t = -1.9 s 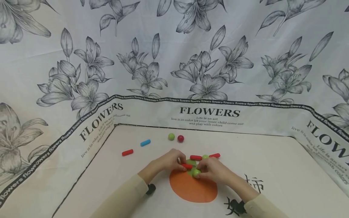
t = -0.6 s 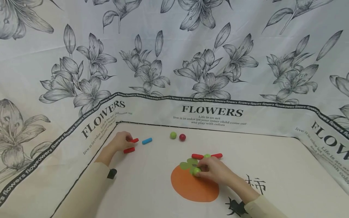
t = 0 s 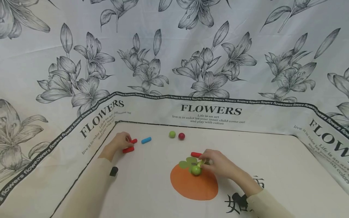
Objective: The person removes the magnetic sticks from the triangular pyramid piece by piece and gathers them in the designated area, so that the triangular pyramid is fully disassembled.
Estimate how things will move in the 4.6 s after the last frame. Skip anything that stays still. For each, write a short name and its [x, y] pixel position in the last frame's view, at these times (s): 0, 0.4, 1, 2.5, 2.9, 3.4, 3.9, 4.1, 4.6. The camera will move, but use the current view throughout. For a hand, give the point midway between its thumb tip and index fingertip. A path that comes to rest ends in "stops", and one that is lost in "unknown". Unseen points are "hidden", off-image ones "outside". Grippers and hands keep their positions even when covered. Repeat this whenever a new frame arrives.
green magnetic ball: [196, 170] [195, 170] [190, 163] [169, 140] [165, 135] stops
left hand: [138, 143] [142, 137] [187, 160] [176, 142] [172, 134] [171, 133] [171, 134] [176, 139] [195, 160]
right hand: [205, 163] [206, 163] [203, 162] [201, 162] [203, 162] [203, 163] [209, 158] stops

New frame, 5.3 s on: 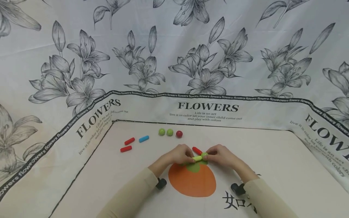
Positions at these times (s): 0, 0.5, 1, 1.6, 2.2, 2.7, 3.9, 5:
yellow-green magnetic stick: [197, 159] [188, 157] [149, 145] [143, 147] stops
red magnetic stick: [197, 151] [197, 151] [197, 151] [196, 151] [196, 152] [195, 154] [154, 152] [120, 156]
left hand: [199, 161] [191, 159] [153, 147] [149, 147] [198, 153] [198, 155] [159, 154] [124, 159]

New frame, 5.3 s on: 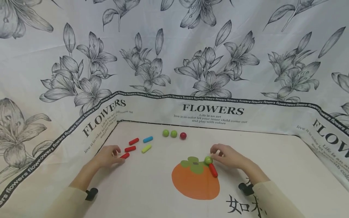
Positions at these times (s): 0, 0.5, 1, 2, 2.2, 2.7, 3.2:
red magnetic stick: [213, 171] [206, 171] [200, 165] [169, 156] [153, 157] [139, 160] [140, 160]
green magnetic ball: [208, 160] [208, 161] [208, 160] [208, 159] [208, 159] [206, 156] [196, 140]
left hand: [129, 156] [158, 155] [198, 165] [175, 158] [159, 159] [144, 163] [145, 163]
right hand: [215, 157] [211, 162] [211, 161] [211, 161] [211, 161] [209, 156] [200, 138]

